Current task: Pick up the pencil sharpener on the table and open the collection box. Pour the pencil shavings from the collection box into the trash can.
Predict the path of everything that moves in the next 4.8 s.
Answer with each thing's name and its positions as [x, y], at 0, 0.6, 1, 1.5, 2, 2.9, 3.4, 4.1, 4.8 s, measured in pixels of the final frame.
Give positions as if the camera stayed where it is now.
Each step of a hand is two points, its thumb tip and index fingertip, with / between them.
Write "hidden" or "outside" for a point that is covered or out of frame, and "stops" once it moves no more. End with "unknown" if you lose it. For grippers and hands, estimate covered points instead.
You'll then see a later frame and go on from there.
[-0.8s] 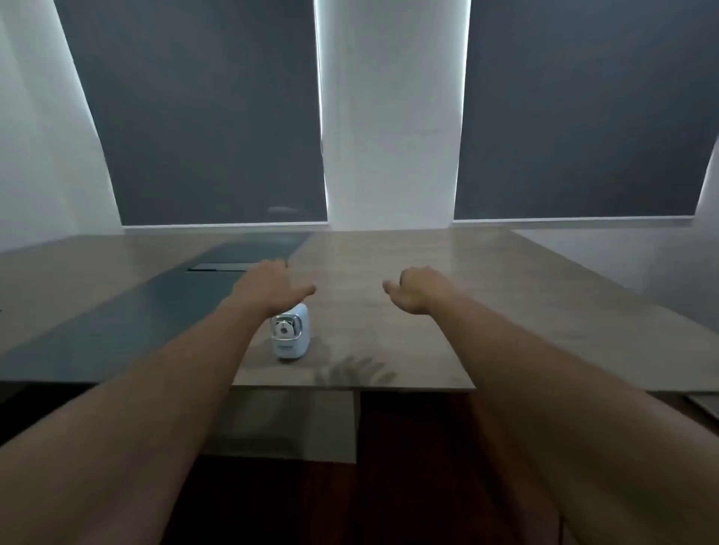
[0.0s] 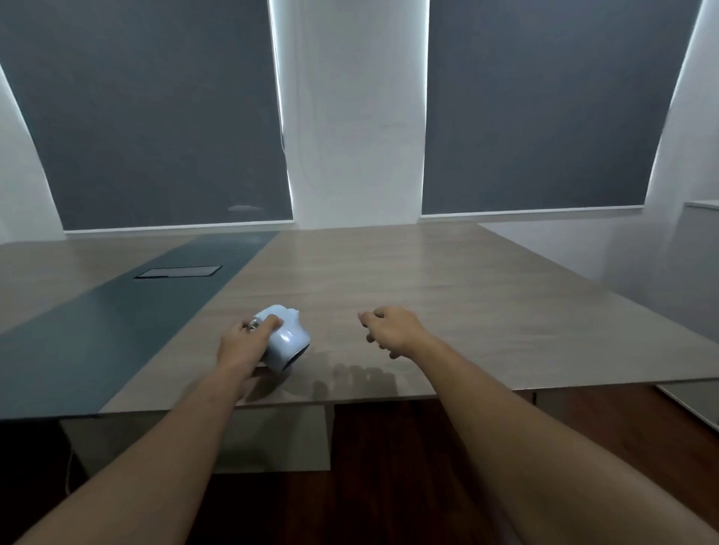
light blue pencil sharpener: [282, 337] [419, 328] [469, 327] [449, 322] [440, 334] stops
translucent shavings collection box: hidden hidden hidden [513, 333] [527, 341] outside outside outside outside
left hand: [280, 321]/[267, 323] [420, 316]/[416, 305] [472, 317]/[466, 304] [458, 315]/[444, 295] [458, 342]/[436, 307] [685, 416]/[658, 412] outside outside outside
right hand: [362, 309]/[368, 330] [437, 319]/[429, 343] [500, 325]/[488, 340] [533, 319]/[532, 334] [544, 336]/[548, 333] outside outside outside outside

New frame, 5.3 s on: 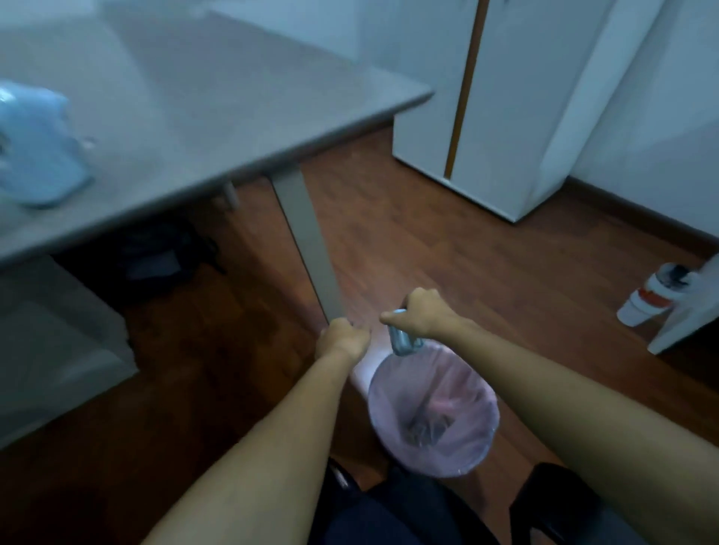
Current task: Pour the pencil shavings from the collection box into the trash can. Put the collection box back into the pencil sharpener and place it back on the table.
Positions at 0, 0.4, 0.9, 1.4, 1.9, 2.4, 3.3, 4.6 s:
light blue pencil sharpener: [36, 146] [36, 146] [42, 143] [64, 148] [18, 129] outside outside outside
translucent shavings collection box: [404, 335] [353, 195] [85, 72] [84, 87] [42, 76] outside hidden hidden
left hand: [368, 325]/[360, 332] [295, 186]/[282, 193] outside [4, 107]/outside outside outside unknown
right hand: [379, 318]/[408, 327] [312, 146]/[358, 185] outside/[108, 30] [38, 10]/[115, 43] [23, 16]/[69, 62] outside outside outside

